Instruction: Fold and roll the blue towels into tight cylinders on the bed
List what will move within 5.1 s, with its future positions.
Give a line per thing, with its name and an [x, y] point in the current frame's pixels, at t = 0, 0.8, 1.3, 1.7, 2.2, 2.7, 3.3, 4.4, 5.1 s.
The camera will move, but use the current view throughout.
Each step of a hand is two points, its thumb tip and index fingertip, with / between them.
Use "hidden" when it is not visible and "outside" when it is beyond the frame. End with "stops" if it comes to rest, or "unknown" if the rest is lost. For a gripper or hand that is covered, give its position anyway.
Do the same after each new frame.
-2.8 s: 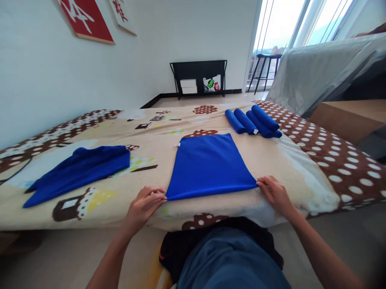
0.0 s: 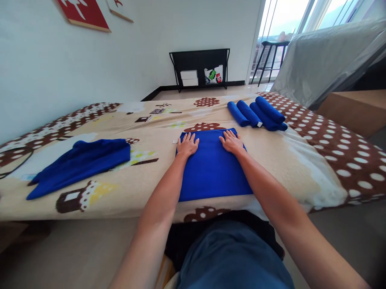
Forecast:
left hand: [198, 138]/[195, 134] [194, 135]/[188, 130] [210, 140]/[209, 135] [209, 158]/[212, 148] [204, 184]/[203, 168] [183, 205]/[182, 189] [214, 181]/[213, 167] [186, 165]/[182, 155] [198, 137]/[192, 132]
right hand: [221, 136]/[224, 132] [227, 133]/[231, 128] [213, 141]/[214, 135] [214, 157]/[211, 149] [229, 177]/[229, 164] [254, 193]/[255, 179] [218, 179]/[216, 166] [230, 158]/[232, 147] [221, 134]/[225, 128]

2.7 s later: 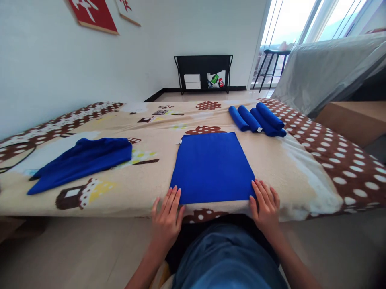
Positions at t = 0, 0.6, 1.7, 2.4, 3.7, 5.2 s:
left hand: [182, 207]/[182, 191] [213, 184]/[213, 170] [187, 167]/[183, 157] [199, 140]/[193, 135] [167, 206]/[178, 199] [169, 190]/[174, 191]
right hand: [253, 198]/[253, 183] [217, 182]/[216, 169] [230, 162]/[232, 151] [221, 139]/[226, 133] [260, 201]/[253, 191] [258, 188]/[256, 184]

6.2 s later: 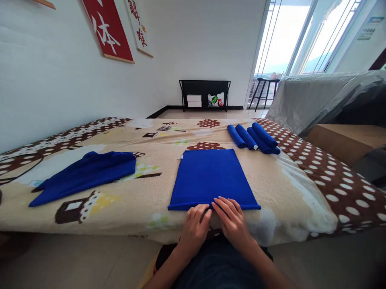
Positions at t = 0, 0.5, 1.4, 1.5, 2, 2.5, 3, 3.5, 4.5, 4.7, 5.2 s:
left hand: [205, 217]/[212, 210] [206, 213]/[213, 201] [173, 217]/[181, 205] [173, 217]/[179, 205] [167, 212]/[173, 205] [163, 218]/[169, 215] [171, 207]/[175, 202] [210, 209]/[214, 201] [200, 208]/[206, 202] [203, 211]/[209, 201] [203, 213]/[210, 198]
right hand: [224, 214]/[212, 204] [222, 212]/[208, 200] [251, 214]/[246, 202] [255, 212]/[249, 202] [258, 208]/[254, 201] [266, 212]/[259, 208] [257, 200]/[255, 197] [219, 205]/[220, 202] [230, 206]/[222, 201] [230, 208]/[221, 198] [230, 206]/[223, 197]

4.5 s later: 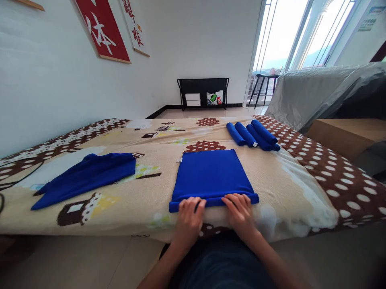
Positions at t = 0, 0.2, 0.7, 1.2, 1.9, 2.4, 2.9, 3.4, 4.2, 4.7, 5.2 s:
left hand: [200, 207]/[206, 201] [203, 210]/[209, 200] [204, 212]/[210, 196] [183, 208]/[186, 194] [179, 205]/[185, 192] [172, 207]/[174, 203] [173, 203]/[175, 199] [175, 212]/[183, 203] [169, 208]/[172, 204] [204, 203]/[214, 196] [211, 202]/[214, 192]
right hand: [230, 204]/[222, 199] [230, 207]/[221, 196] [231, 205]/[222, 195] [245, 198]/[241, 189] [249, 198]/[244, 185] [255, 200]/[252, 195] [255, 195]/[253, 193] [253, 205]/[247, 196] [259, 201]/[254, 200] [228, 203]/[216, 195] [223, 201]/[215, 191]

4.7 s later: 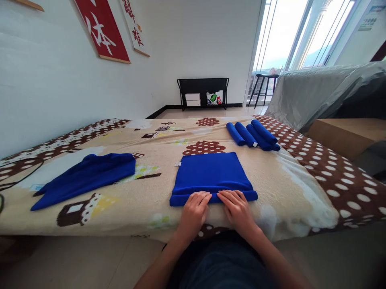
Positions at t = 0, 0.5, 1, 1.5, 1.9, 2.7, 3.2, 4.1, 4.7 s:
left hand: [204, 203]/[214, 196] [211, 202]/[215, 192] [208, 198]/[211, 188] [179, 199]/[184, 189] [173, 204]/[175, 200] [206, 204]/[216, 195] [174, 204]/[179, 196] [203, 198]/[208, 189] [208, 195]/[211, 185]
right hand: [228, 203]/[217, 196] [223, 201]/[215, 191] [221, 197]/[216, 188] [249, 193]/[246, 182] [254, 198]/[252, 193] [227, 200]/[219, 192] [253, 199]/[248, 191] [222, 197]/[218, 187] [219, 192]/[216, 184]

